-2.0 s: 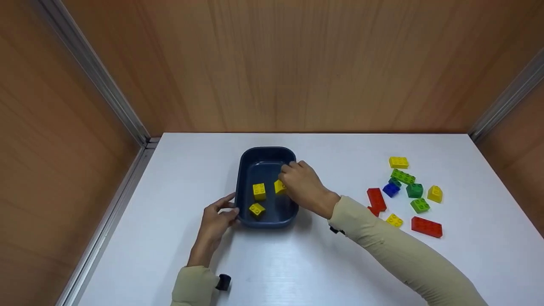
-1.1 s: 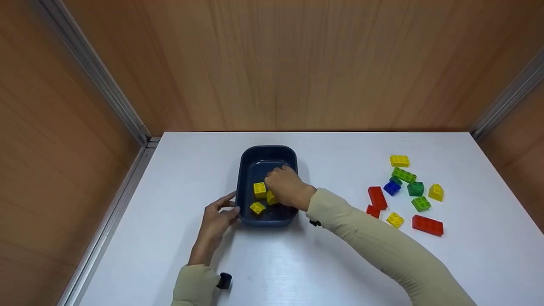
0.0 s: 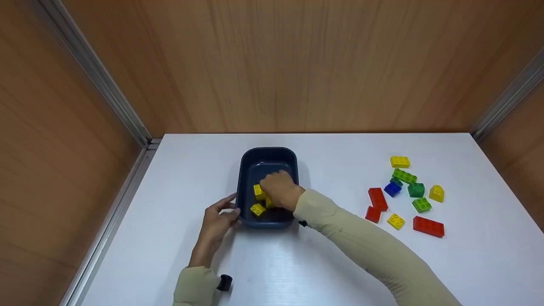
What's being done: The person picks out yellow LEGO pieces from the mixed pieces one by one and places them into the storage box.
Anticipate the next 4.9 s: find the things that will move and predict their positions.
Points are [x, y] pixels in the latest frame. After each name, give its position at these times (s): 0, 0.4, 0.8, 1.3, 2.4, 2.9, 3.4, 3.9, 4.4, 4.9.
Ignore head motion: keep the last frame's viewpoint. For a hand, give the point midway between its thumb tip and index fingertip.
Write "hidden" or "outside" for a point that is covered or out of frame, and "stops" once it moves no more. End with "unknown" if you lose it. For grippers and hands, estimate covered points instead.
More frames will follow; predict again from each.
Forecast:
right hand: [265, 194] [266, 197] [270, 192] [279, 185] [317, 183] [332, 189] [348, 196] [366, 205] [383, 211] [391, 221]

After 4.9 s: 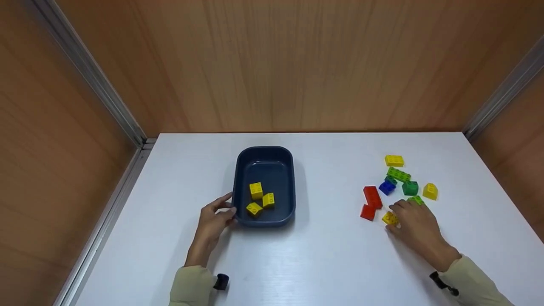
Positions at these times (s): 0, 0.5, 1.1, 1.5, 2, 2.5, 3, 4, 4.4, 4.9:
yellow square LEGO brick: [390, 218] [390, 218] [390, 218] [390, 217] [390, 217] [382, 204] [366, 195] [324, 176] [305, 171] [284, 168]
right hand: [385, 219] [387, 223] [390, 222] [391, 220] [390, 219] [382, 207] [365, 196] [321, 177] [304, 171] [284, 165]

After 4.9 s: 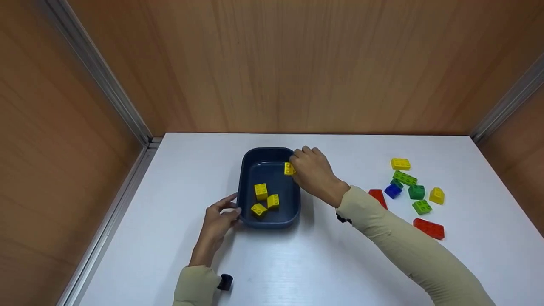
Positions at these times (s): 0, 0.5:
right hand: [289, 167] [278, 168]

